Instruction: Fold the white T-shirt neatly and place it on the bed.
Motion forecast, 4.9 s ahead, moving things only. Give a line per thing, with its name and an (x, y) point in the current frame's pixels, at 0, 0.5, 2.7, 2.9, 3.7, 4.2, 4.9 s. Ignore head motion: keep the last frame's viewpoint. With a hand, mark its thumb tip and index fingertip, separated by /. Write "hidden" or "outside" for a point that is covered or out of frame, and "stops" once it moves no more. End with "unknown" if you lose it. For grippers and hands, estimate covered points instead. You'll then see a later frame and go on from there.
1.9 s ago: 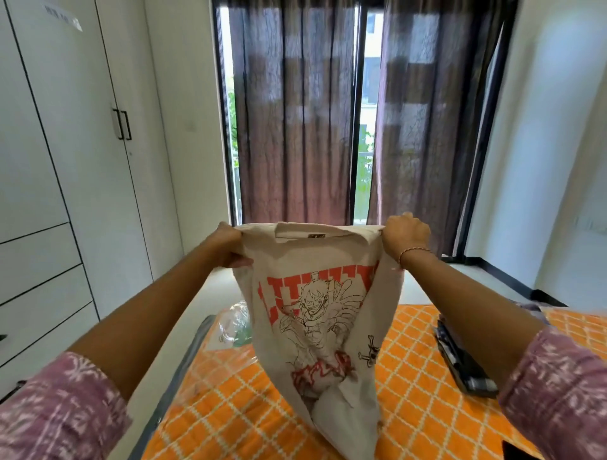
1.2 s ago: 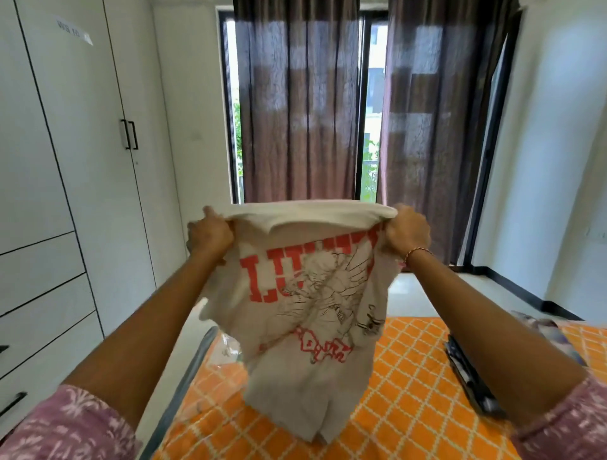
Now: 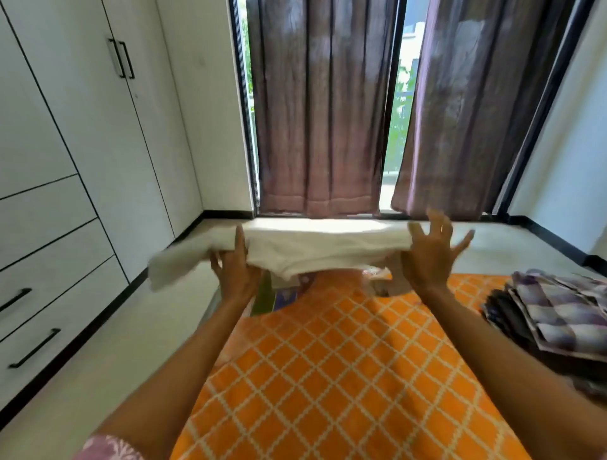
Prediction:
white printed T-shirt: (308, 251) (323, 359) (315, 413) (321, 414) (333, 435) (343, 441) (322, 445)
left hand: (261, 252)/(238, 229) (256, 444)/(238, 400) outside outside/(394, 455) outside outside outside
right hand: (405, 245)/(409, 233) outside/(424, 446) unknown

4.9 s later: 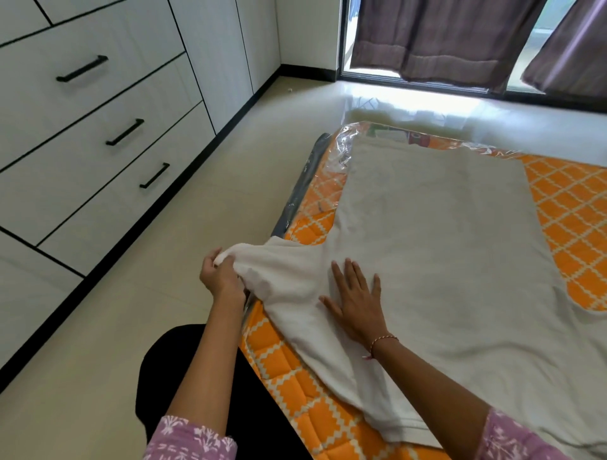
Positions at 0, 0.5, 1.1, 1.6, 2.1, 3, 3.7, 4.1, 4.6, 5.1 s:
white printed T-shirt: (436, 289) (439, 293) (463, 298) (467, 302) (466, 304) (458, 239) (454, 241) (448, 245) (461, 268) (473, 302)
left hand: (242, 257)/(228, 254) (335, 254)/(345, 231) (364, 360)/(369, 345) (369, 378)/(382, 337) (412, 374)/(386, 320) (349, 187)/(360, 190) (401, 167)/(387, 172) (398, 164)/(387, 162) (390, 240)/(384, 248) (397, 299)/(382, 306)
right hand: (321, 292)/(334, 258) (339, 230)/(329, 241) (461, 308)/(458, 293) (500, 313)/(509, 297) (410, 343)/(431, 306) (358, 176)/(363, 177) (429, 175)/(429, 171) (438, 169)/(445, 156) (457, 280)/(472, 289) (510, 315)/(516, 335)

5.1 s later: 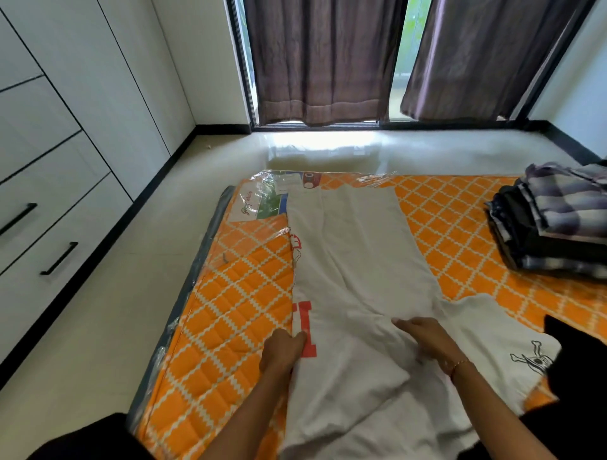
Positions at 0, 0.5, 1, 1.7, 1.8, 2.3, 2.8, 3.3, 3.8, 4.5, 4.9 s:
white printed T-shirt: (365, 318) (370, 333) (370, 334) (368, 302) (355, 292) (354, 277) (356, 279) (361, 316) (363, 327) (357, 331) (339, 341)
left hand: (302, 333)/(292, 343) (309, 390)/(295, 382) (342, 445)/(290, 368) (316, 271)/(307, 258) (314, 249)/(304, 231) (299, 211)/(291, 216) (305, 223)/(305, 208) (355, 293)/(339, 270) (427, 369)/(409, 336) (333, 334)/(343, 351) (275, 312)/(293, 318)
right hand: (395, 322)/(403, 338) (402, 342)/(411, 350) (416, 342)/(429, 331) (330, 246)/(331, 254) (318, 227)/(321, 236) (325, 210)/(323, 200) (316, 212)/(320, 197) (403, 277)/(410, 260) (493, 333)/(512, 341) (320, 360)/(316, 343) (268, 360)/(266, 337)

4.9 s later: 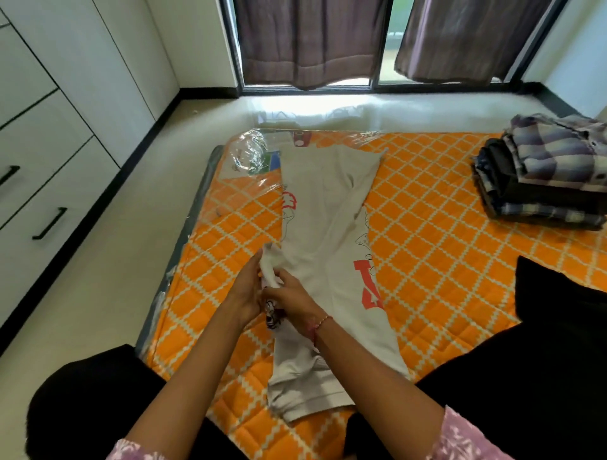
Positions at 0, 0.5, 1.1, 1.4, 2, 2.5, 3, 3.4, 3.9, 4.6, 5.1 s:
white printed T-shirt: (327, 275) (329, 266) (334, 271) (332, 275) (330, 271) (328, 265) (331, 267) (329, 269) (340, 287) (325, 217) (324, 215)
left hand: (268, 249)/(285, 257) (326, 295)/(307, 268) (306, 365)/(306, 344) (311, 370)/(305, 353) (356, 353)/(343, 361) (369, 352)/(363, 343) (389, 361)/(382, 346) (339, 308)/(335, 288) (339, 257)/(330, 231) (361, 194)/(360, 187) (316, 178)/(314, 169)
right hand: (262, 292)/(260, 273) (336, 297)/(339, 270) (327, 376)/(314, 346) (340, 339)/(327, 326) (357, 301)/(349, 308) (351, 298)/(341, 293) (343, 310)/(334, 309) (328, 327)/(327, 295) (354, 263)/(349, 259) (369, 155)/(372, 159) (319, 148)/(318, 142)

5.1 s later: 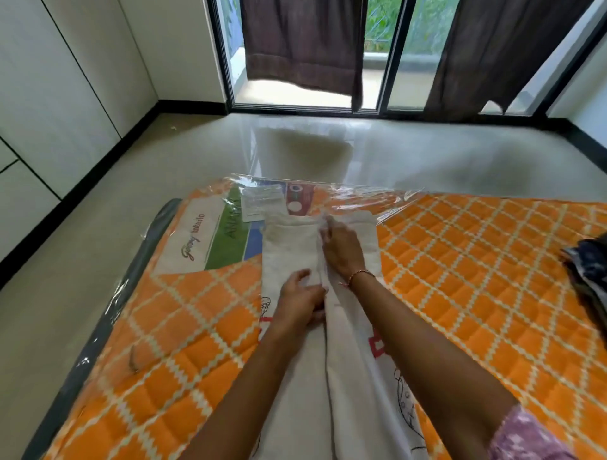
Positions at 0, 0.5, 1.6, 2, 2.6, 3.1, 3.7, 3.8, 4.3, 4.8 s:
white printed T-shirt: (332, 356) (333, 354) outside outside outside outside outside outside outside outside
left hand: (322, 289)/(318, 269) (324, 265)/(308, 233) outside/(314, 400) outside outside outside outside (256, 425)/(270, 435) outside outside
right hand: (328, 227)/(325, 213) (376, 231)/(386, 228) outside/(412, 425) outside/(402, 452) outside outside outside/(410, 459) (432, 425)/(415, 459) outside outside

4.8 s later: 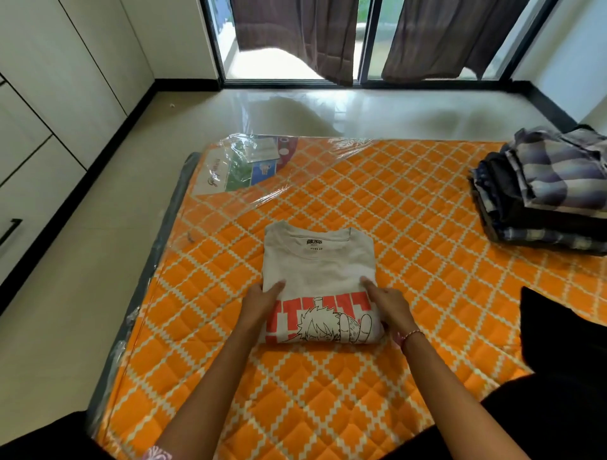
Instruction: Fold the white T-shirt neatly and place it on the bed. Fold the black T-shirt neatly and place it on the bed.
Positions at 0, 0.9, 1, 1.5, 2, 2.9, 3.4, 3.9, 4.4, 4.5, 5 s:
white printed T-shirt: (320, 286) (435, 184) (432, 185) (436, 188) stops
black printed T-shirt: (567, 337) (567, 337) (567, 337) (567, 337) outside outside (502, 259) (307, 226) (252, 221) (242, 223) (261, 232)
left hand: (278, 279)/(271, 283) (403, 196)/(382, 182) (400, 198)/(384, 183) (436, 256)/(418, 230) (575, 333)/(529, 305) (600, 273)/(583, 254) (462, 130)/(486, 124) (204, 33)/(232, 41) outside outside (174, 215)/(178, 142)
right hand: (364, 278)/(364, 298) (465, 197)/(471, 182) (461, 200)/(469, 183) (474, 265)/(474, 243) outside outside/(603, 226) (513, 249)/(529, 261) (301, 163)/(307, 128) (218, 118)/(210, 126) (226, 128)/(211, 129) (220, 25)/(223, 16)

